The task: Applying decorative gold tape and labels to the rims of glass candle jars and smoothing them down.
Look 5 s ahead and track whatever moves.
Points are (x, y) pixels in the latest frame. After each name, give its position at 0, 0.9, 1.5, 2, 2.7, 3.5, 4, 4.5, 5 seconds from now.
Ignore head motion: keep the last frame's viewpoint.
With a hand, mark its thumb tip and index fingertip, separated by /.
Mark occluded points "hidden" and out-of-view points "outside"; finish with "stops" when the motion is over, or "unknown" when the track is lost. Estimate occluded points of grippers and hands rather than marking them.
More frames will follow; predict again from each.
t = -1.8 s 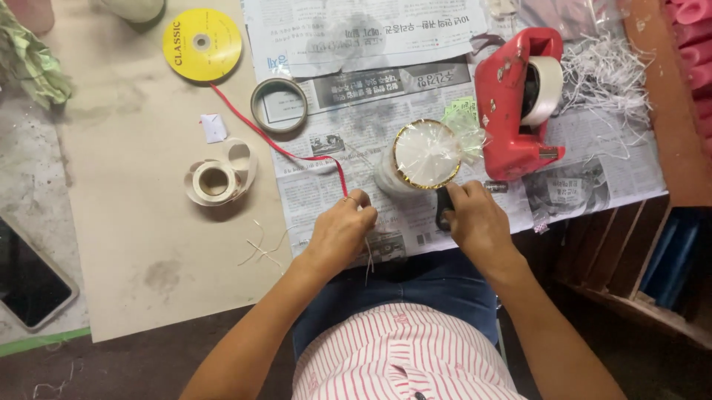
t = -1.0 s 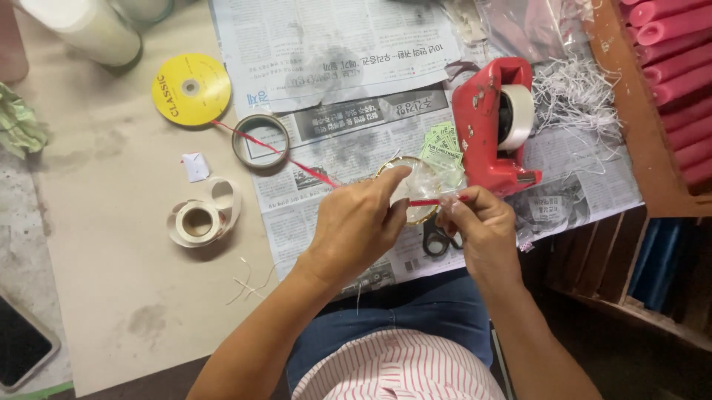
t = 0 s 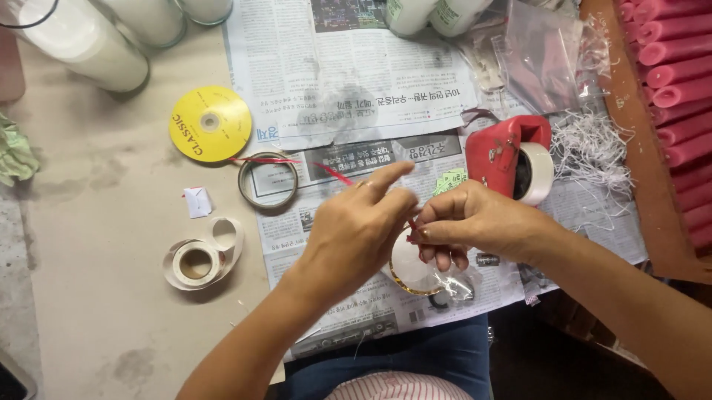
black-handled scissors: (443, 293) (443, 293) (443, 293) (443, 293) (442, 287) (437, 334) (427, 314) (513, 320) (477, 289)
thin red ribbon: (337, 174) (336, 206) (338, 193) (341, 193) (334, 236) (314, 238) (311, 233) (269, 215) (269, 215)
left hand: (414, 207)/(407, 209) (414, 254)/(408, 230) (413, 233)/(406, 248) (412, 261)/(412, 271) (450, 291)/(404, 207) (389, 264)/(380, 265) (382, 265)/(377, 264) (421, 259)/(424, 242) (437, 246)/(433, 241)
right hand: (421, 238)/(415, 246) (420, 238)/(416, 235) (410, 216)/(406, 209) (418, 188)/(413, 182) (447, 284)/(443, 269) (451, 357)/(425, 313) (442, 340)/(419, 298) (529, 356)/(510, 292) (497, 318)/(474, 249)

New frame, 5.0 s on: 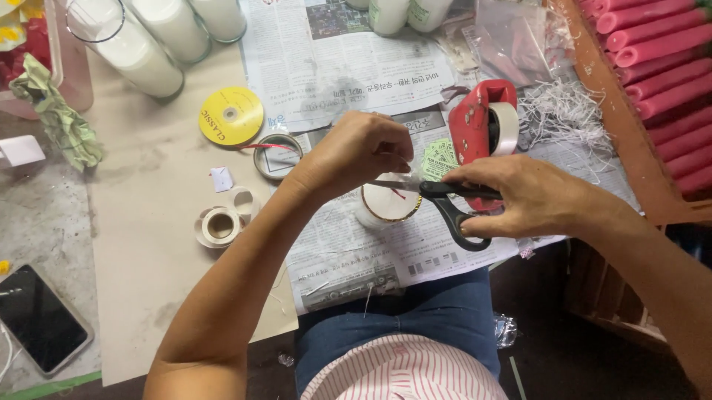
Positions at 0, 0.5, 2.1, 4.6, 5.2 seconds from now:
gold-rimmed wrapped candle jar: (388, 200) (388, 200) outside outside outside
glass jar with white candle: (131, 53) (131, 53) (131, 53) (131, 52) (366, 177)
black-handled scissors: (438, 194) (468, 206) (408, 177) (408, 177) (423, 200)
clear plastic wrap scrap: (407, 167) (385, 282) hidden hidden (316, 314)
left hand: (408, 171)/(402, 164) (378, 268)/(371, 269) outside (165, 54)/(83, 30) (384, 206)/(343, 155)
right hand: (465, 229)/(443, 178) (487, 234)/(476, 196) (421, 213)/(409, 202) (447, 288)/(444, 276) (444, 228)/(441, 210)

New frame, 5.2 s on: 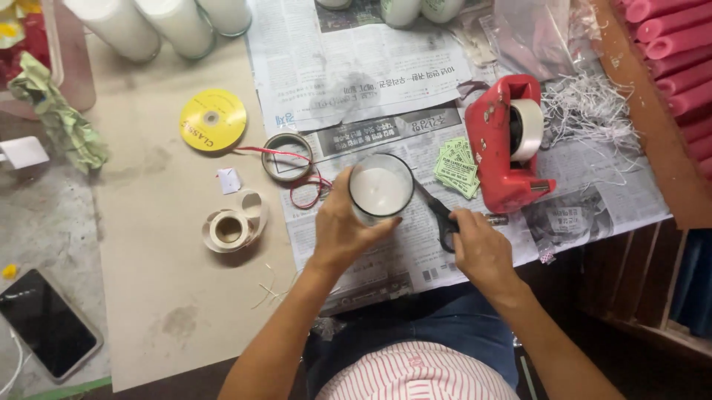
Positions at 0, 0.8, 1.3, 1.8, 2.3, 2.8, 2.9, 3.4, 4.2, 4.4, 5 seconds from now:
glass jar with white candle: (379, 189) (385, 196) (385, 196) (385, 196) (379, 194) (362, 190) (365, 193) (374, 196) (363, 197) (358, 191) (432, 294)
black-handled scissors: (438, 211) (429, 221) (443, 226) (446, 211) (433, 213) (441, 218) stops
small metal razor blade: (498, 220) (498, 220) (498, 220) (498, 220) (498, 220) (498, 220) (498, 220) (498, 248) (511, 245) (502, 249) (460, 237)
left hand: (398, 220)/(355, 165) (395, 186)/(387, 188) (360, 166)/(354, 170) (348, 290)/(328, 244) (403, 226)/(347, 175) (379, 229)/(346, 173) (378, 233)/(338, 174) (370, 240)/(330, 191) (399, 223)/(324, 191) (393, 223)/(331, 180) (395, 268)/(450, 266)
right hand: (458, 237)/(455, 219) (452, 250)/(444, 204) (477, 257)/(456, 212) (456, 240)/(458, 216) (445, 237)/(448, 226) (509, 232)/(506, 226) (502, 228)/(500, 218) (501, 259)/(499, 241) (510, 250)/(506, 243) (499, 254)/(496, 245) (465, 240)/(463, 236)

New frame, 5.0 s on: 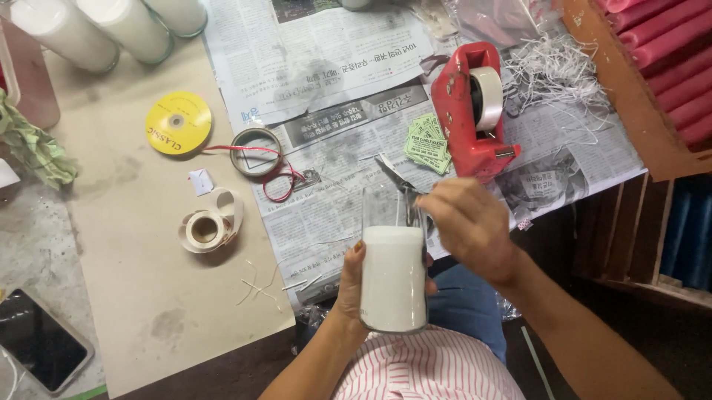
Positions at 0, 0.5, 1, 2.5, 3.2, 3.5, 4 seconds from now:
glass jar with white candle: (394, 264) (415, 249) (417, 242) (420, 243) (369, 166) (334, 152) (337, 159)
small metal razor blade: (413, 204) (497, 153) hidden hidden (501, 211) (459, 191) hidden
left hand: (361, 244)/(419, 238) (419, 297)/(399, 220) (405, 264)/(399, 209) (407, 267)/(406, 208) (370, 205)/(346, 136) (361, 180)/(316, 125) (358, 200)/(301, 136)
right hand: (423, 208)/(420, 204) (502, 160)/(501, 154) (449, 209)/(449, 226) (447, 222)/(455, 238) (505, 214)/(501, 207) (460, 201)/(463, 187) (433, 169)/(429, 166)

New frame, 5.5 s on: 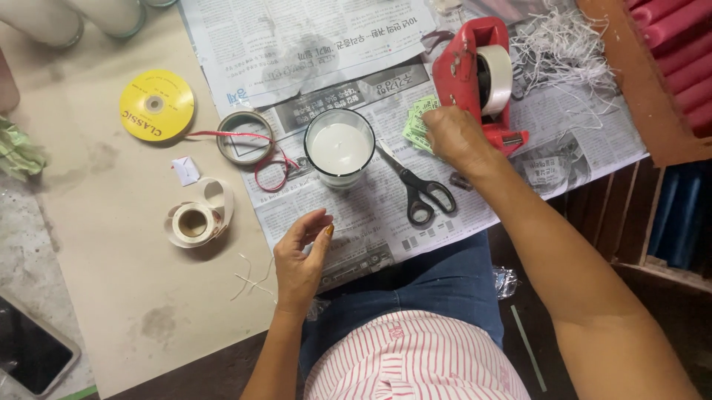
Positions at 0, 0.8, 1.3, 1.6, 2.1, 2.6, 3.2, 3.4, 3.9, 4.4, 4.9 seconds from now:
glass jar with white candle: (339, 147) (339, 147) (339, 147) (339, 147) (339, 147) (340, 138) (349, 161) (353, 161) (355, 159) (340, 163) (341, 164)
green printed label: hidden (427, 167) (431, 181) (408, 181) (388, 219) (439, 215) (375, 202) (372, 200) (371, 198) (353, 194) (352, 194)
green printed label: hidden hidden hidden (432, 176) (410, 128) stops
left hand: (329, 229)/(324, 209) (418, 166)/(419, 169) (430, 186)/(418, 183) (402, 189)/(398, 188) (375, 223)/(374, 217) (369, 177)/(326, 133) (345, 178)/(348, 151) (336, 173)/(345, 147) (380, 210)/(349, 159) (357, 199)/(328, 157) (356, 200)/(327, 155)
right hand: (430, 135)/(428, 129) (439, 166)/(430, 160) (452, 174)/(453, 161) (447, 173)/(447, 158) (407, 208)/(401, 194) (461, 213)/(460, 206) (400, 198)/(404, 197) (394, 200)/(400, 199) (392, 197)/(396, 194) (529, 129)/(530, 124) (526, 143)/(524, 137)

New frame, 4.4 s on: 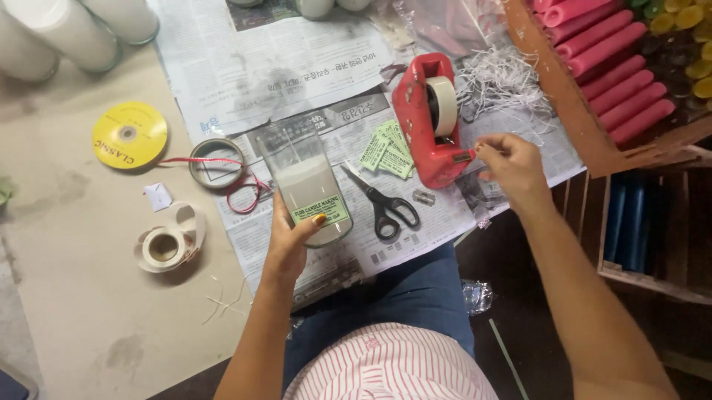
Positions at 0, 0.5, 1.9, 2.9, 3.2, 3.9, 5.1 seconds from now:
glass jar with white candle: (306, 183) (306, 185) (327, 197) (321, 192) (318, 188) (310, 200) (330, 189)
green printed label: (320, 212) (319, 213) (326, 230) (345, 211) (352, 200) (367, 191) hidden
left hand: (324, 217)/(297, 179) (323, 217)/(295, 177) (327, 234)/(319, 194) (331, 223)/(328, 183) (352, 219)/(317, 174) (364, 231)/(285, 172) (223, 235)/(209, 225)
right hand: (476, 148)/(478, 144) (475, 161)/(473, 156) (386, 225)/(397, 211) (465, 173)/(464, 172) (433, 211)/(428, 214) (366, 208)/(369, 227) (334, 298)/(335, 297)

